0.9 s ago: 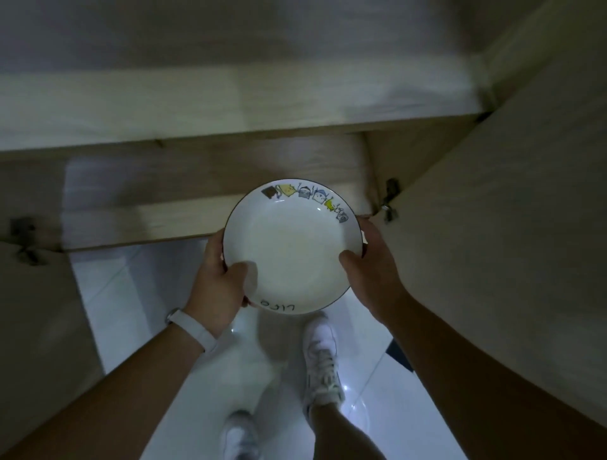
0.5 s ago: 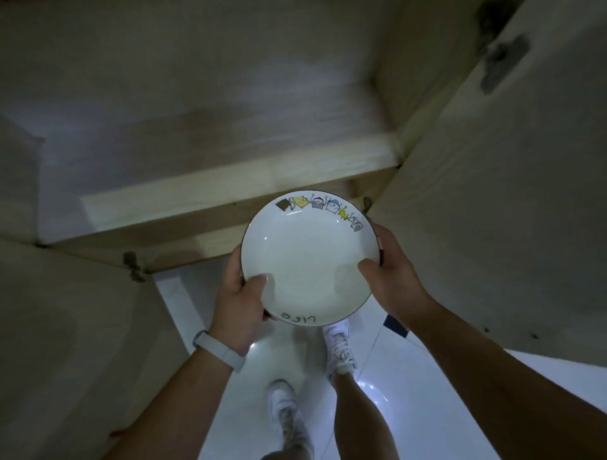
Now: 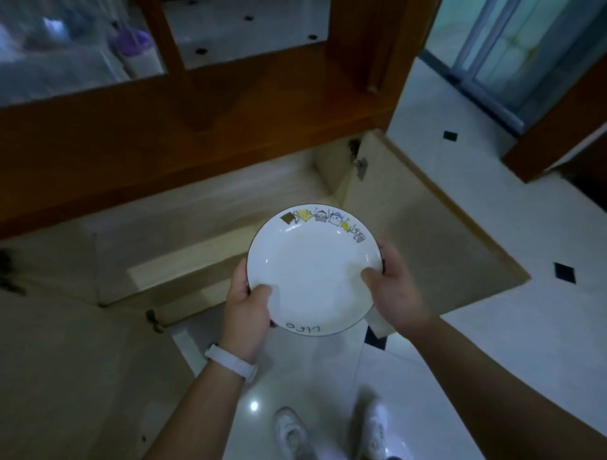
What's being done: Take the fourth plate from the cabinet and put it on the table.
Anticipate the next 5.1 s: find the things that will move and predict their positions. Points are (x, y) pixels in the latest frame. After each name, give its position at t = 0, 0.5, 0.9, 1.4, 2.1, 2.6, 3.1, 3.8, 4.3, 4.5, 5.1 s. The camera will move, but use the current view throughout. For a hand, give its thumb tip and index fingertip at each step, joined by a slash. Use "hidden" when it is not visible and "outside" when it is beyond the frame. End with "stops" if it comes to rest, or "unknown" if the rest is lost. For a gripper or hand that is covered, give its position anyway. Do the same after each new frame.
white plate with cartoon figures: (314, 269) (569, 312) outside outside outside outside hidden hidden hidden hidden hidden
left hand: (274, 289)/(268, 252) (504, 313)/(520, 269) outside outside outside outside outside unknown
right hand: (370, 277)/(358, 246) outside outside outside outside outside unknown

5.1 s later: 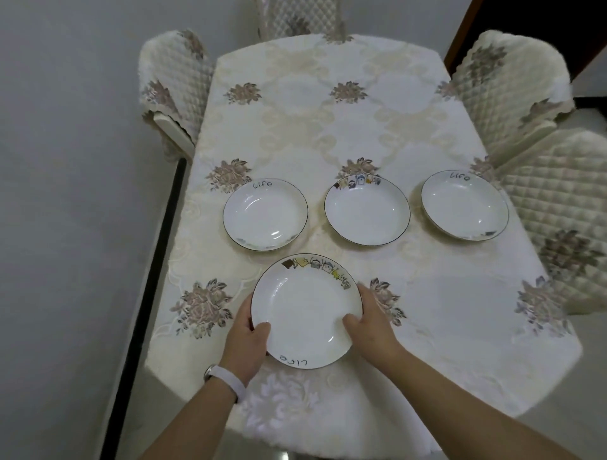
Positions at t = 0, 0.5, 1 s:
left hand: (265, 328)/(268, 290) (272, 317)/(270, 288) (264, 317)/(263, 295)
right hand: (350, 319)/(346, 287) (351, 308)/(347, 284) (357, 301)/(354, 290)

